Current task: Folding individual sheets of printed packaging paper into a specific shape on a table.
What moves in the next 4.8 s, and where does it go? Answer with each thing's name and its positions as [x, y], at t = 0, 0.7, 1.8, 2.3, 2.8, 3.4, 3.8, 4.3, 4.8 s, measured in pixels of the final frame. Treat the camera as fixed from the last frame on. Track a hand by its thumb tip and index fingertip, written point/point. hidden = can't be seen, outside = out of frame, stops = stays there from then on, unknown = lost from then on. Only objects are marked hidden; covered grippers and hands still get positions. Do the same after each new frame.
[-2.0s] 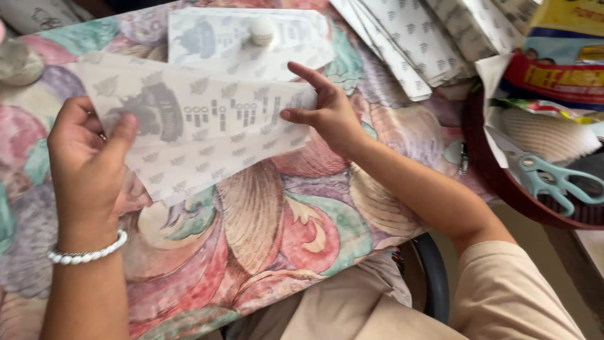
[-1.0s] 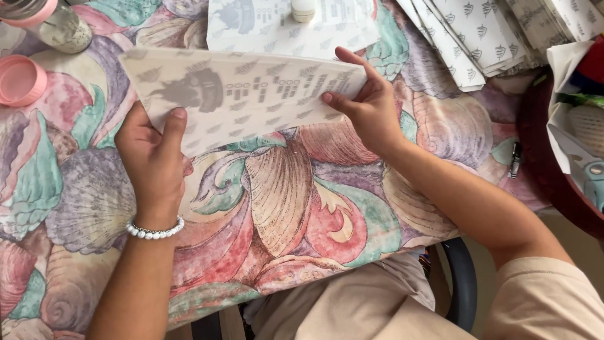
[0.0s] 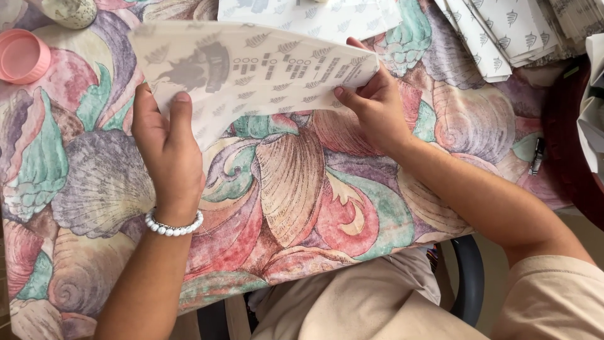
folded white printed packaging paper sheet: [250, 76] [250, 85] [257, 90] [245, 85] [241, 112] [323, 190] stops
left hand: [179, 93]/[175, 88] [167, 96]/[166, 110] [184, 101]/[143, 86] [181, 101]/[156, 79] [191, 132]/[188, 157] [254, 150]/[259, 141] [255, 141]/[260, 139] [253, 139]/[262, 142] [256, 138]/[268, 143]
right hand: [336, 94]/[350, 43] [348, 85]/[368, 25] [346, 109]/[348, 52] [281, 49]/[277, 29] [294, 43]/[286, 58] [314, 130]/[316, 132] [313, 132]/[317, 135] [324, 134]/[324, 139] [314, 138]/[325, 143]

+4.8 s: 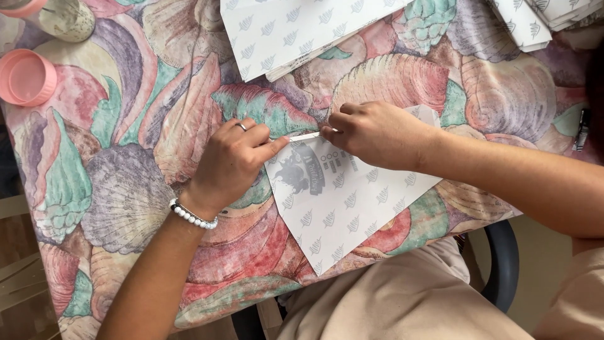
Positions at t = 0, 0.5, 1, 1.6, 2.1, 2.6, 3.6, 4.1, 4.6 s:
left hand: [272, 139]/[285, 142] [274, 143]/[284, 144] [239, 147]/[248, 144] [292, 164]/[302, 139] [296, 165]/[317, 132] [298, 166]/[318, 136] [310, 162]/[325, 137] [317, 157]/[348, 125] [320, 154]/[346, 126]
right hand: [333, 132]/[345, 137] [335, 138]/[323, 136] [340, 142]/[316, 140] [398, 112]/[389, 125] [402, 121]/[386, 127] [400, 131]/[380, 128] [398, 129]/[396, 127] [414, 124]/[369, 117] [433, 125]/[400, 118]

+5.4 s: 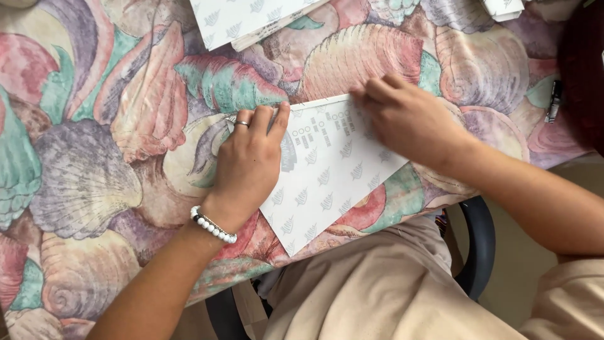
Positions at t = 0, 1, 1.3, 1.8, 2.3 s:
folded white printed packaging paper sheet: [319, 162] [323, 158] [319, 162] [326, 159] [339, 160]
left hand: [270, 140]/[287, 108] [285, 140]/[300, 105] [285, 138]/[302, 109] [349, 113]/[350, 69] [360, 119]/[354, 112]
right hand: [374, 113]/[363, 102] [438, 83]/[400, 87] [334, 117]/[319, 116] [495, 79]/[465, 65] [470, 79]/[475, 40]

